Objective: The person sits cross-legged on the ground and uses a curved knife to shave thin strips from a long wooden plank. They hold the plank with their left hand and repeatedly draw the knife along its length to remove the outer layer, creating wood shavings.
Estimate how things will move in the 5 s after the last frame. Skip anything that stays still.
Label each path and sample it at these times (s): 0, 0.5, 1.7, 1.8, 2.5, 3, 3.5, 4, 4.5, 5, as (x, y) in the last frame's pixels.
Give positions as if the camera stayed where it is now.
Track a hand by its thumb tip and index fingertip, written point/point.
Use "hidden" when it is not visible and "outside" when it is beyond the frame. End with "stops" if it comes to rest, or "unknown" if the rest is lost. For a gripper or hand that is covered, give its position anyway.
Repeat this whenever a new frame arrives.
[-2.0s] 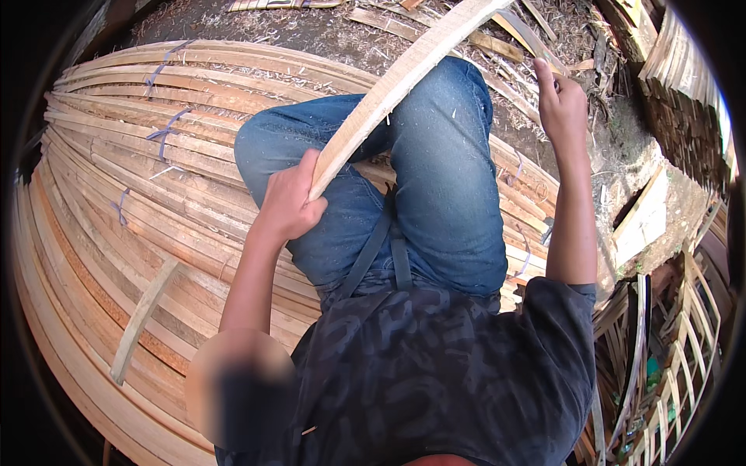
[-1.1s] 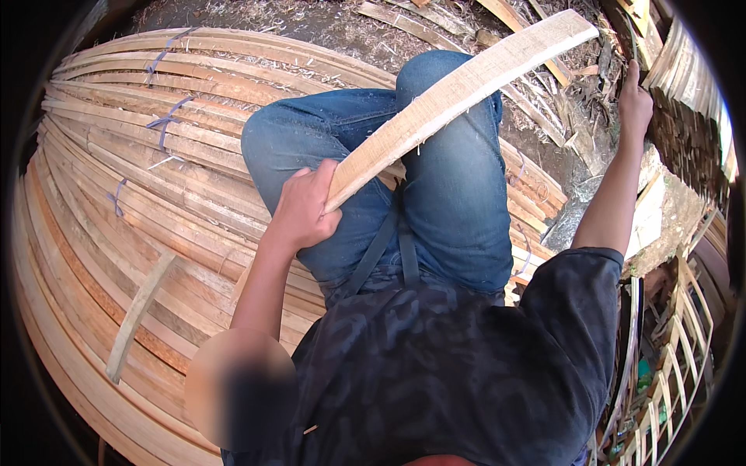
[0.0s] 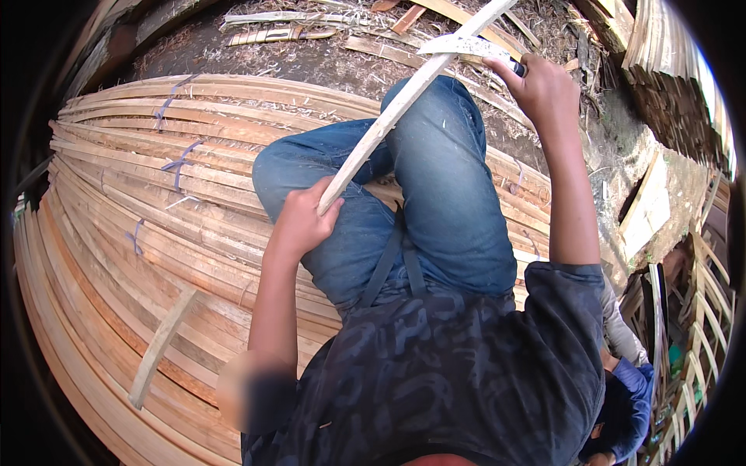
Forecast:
long pale wooden plank: (387, 121) (385, 125) (403, 99) (405, 102) (402, 101) (400, 112) (406, 129) (403, 119) (394, 120) (390, 121)
curved steel knife: (476, 48) (425, 91) (554, 22) (512, 41) outside (503, 62) (431, 132) (503, 57) (423, 114) (436, 96)
left hand: (340, 202)/(340, 183) (343, 194)/(343, 181) (352, 188)/(349, 174) (353, 190)/(351, 175) (349, 193)/(348, 175) (351, 191)/(350, 177) (358, 197)/(352, 180) (354, 196)/(354, 176) (349, 199)/(357, 180) (353, 192)/(361, 179)
right hand: (481, 65)/(531, 84) (447, 90)/(494, 96) (564, 40)/(579, 68) (524, 58)/(544, 76) (549, 10)/(567, 46) (504, 80)/(509, 110) (442, 146)/(478, 149) (508, 88)/(537, 108) (434, 131)/(480, 133) (442, 114)/(492, 115)

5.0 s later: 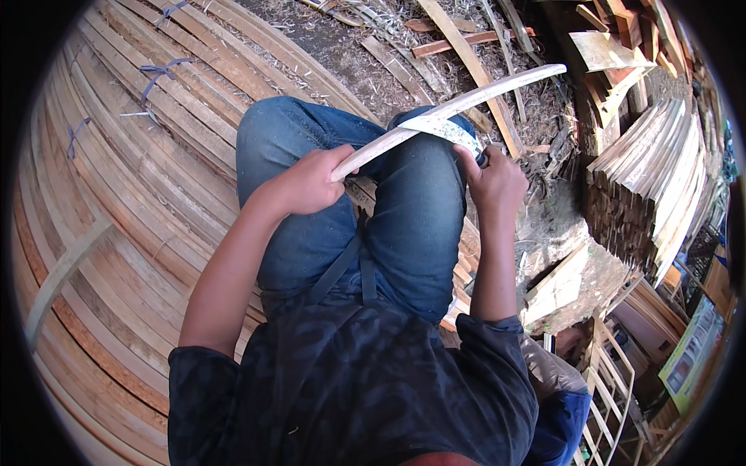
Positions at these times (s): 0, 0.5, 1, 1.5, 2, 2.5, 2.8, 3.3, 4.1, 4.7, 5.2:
long pale wooden plank: (402, 133) (402, 132) (400, 130) (393, 124) (395, 148) (390, 161) (388, 163) (384, 162) (376, 165) (370, 169) (371, 172)
curved steel knife: (449, 130) (454, 129) (427, 137) (442, 117) (419, 127) (435, 117) (427, 130) (506, 91) (398, 142) (424, 128) (417, 131)
left hand: (335, 182)/(349, 173) (333, 182)/(346, 173) (332, 184)/(347, 174) (338, 182)/(349, 175) (343, 212)/(367, 198) (343, 239)/(366, 218) (341, 238)/(365, 219) (335, 244)/(360, 225) (330, 243)/(353, 222) (331, 237)/(354, 218) (336, 233)/(359, 214)
right hand: (449, 148)/(485, 167) (452, 151)/(478, 172) (430, 156)/(467, 171) (444, 135)/(477, 152) (426, 147)/(455, 159) (447, 138)/(481, 160) (436, 145)/(473, 166) (502, 120)/(509, 154) (424, 174)/(442, 171) (446, 153)/(462, 151) (439, 155)/(457, 151)

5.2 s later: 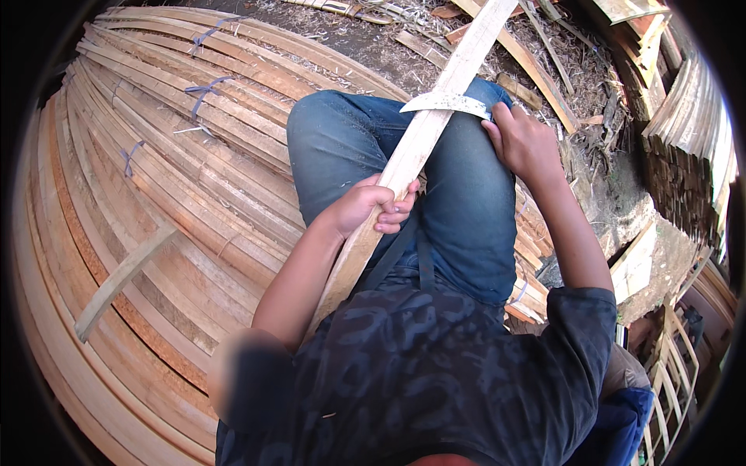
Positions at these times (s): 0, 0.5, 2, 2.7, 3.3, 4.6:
long pale wooden plank: (415, 147) (416, 148) (430, 151) (431, 153) (433, 148) (436, 153)
curved steel knife: (455, 104) (444, 106) (470, 82) (449, 111) (491, 84) (542, 102)
left hand: (389, 209)/(411, 190) (388, 213)/(411, 192) (401, 218)/(423, 196) (404, 220)/(420, 204) (411, 212)/(422, 198) (379, 227)/(383, 215)
right hand: (480, 123)/(498, 117) (474, 129)/(496, 126) (497, 109)/(519, 108) (479, 146)/(495, 148) (509, 124)/(522, 130) (551, 142)/(554, 146)

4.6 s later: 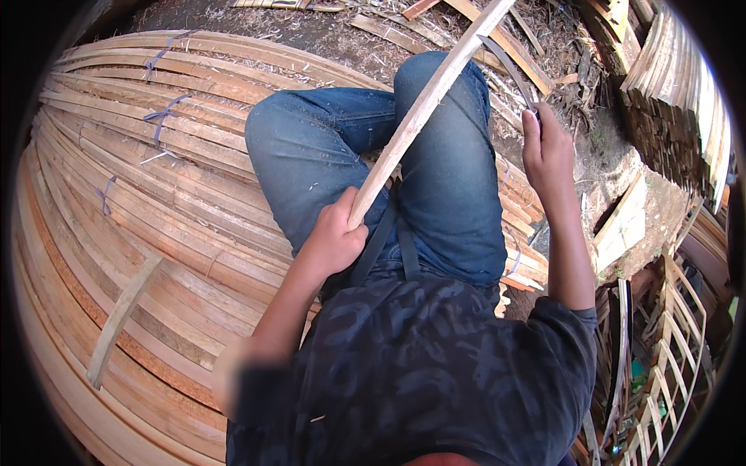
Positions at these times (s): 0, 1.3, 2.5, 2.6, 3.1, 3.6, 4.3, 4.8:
long pale wooden plank: (404, 137) (392, 157) (412, 162) stops
curved steel knife: (513, 70) (421, 119) (443, 119) (446, 118) (452, 113) (419, 150) (435, 126) (436, 116)
left hand: (356, 223)/(359, 210) (342, 261)/(363, 241) (360, 256)/(382, 235) (357, 257)/(378, 236) (362, 256)/(384, 235) (357, 255)/(381, 235) (364, 250)/(383, 230) (363, 243)/(391, 222)
right hand: (527, 111)/(531, 115) (456, 139)/(478, 136) (468, 153)/(486, 157) (468, 155)/(482, 161) (482, 143)/(504, 144) (455, 174)/(479, 170) (467, 157)/(489, 158) (474, 140)/(497, 138)

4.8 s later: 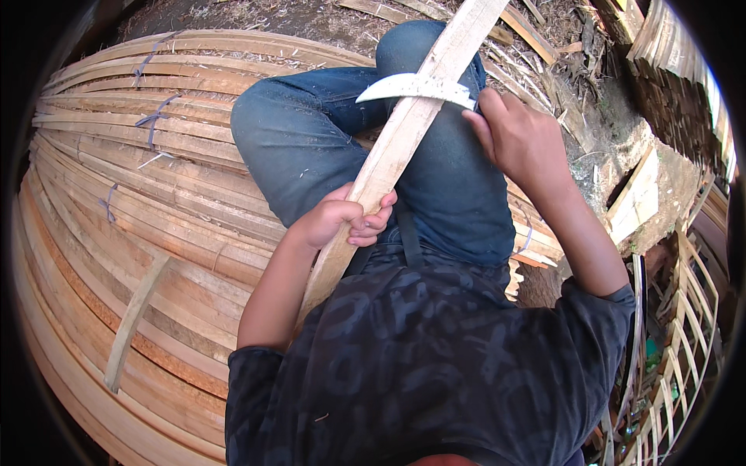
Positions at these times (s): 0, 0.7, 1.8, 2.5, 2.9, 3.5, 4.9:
curved steel knife: (427, 87) (453, 54) (457, 84) (456, 64) (415, 89) (470, 70) (464, 67)
right hand: (470, 110)/(496, 107) (487, 89)/(509, 91) (487, 118)/(509, 123) (484, 97)/(512, 104) (452, 122)/(480, 115) (488, 101)/(497, 115) (481, 114)/(495, 104)

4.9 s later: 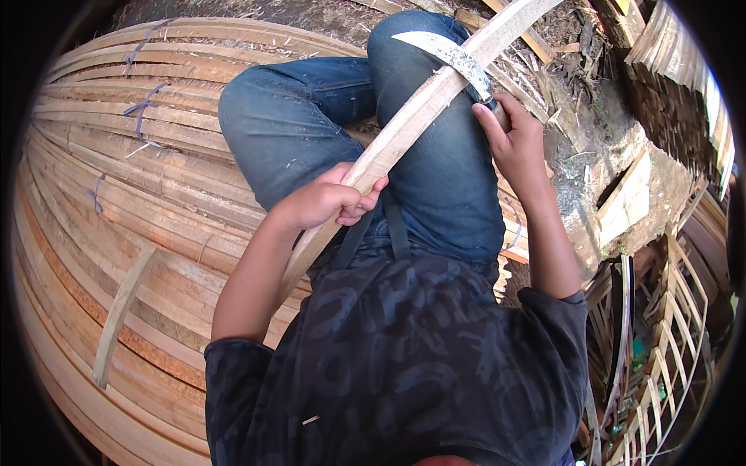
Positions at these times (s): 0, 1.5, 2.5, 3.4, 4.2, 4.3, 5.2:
long pale wooden plank: (402, 132) (401, 121) (406, 118) (410, 108) stops
curved steel knife: (459, 61) (444, 79) (453, 66) (441, 63) (448, 61) (448, 62) (447, 52)
left hand: (353, 212)/(379, 191) (351, 208)/(359, 194) (341, 205)/(366, 188) (328, 204)/(362, 187) (331, 200)/(366, 183) stops
right hand: (475, 109)/(490, 100) (450, 129)/(475, 143) (453, 112)/(473, 128) (465, 113)/(459, 127) (468, 109)/(466, 108) (480, 107)/(463, 122) (463, 106)/(467, 104)

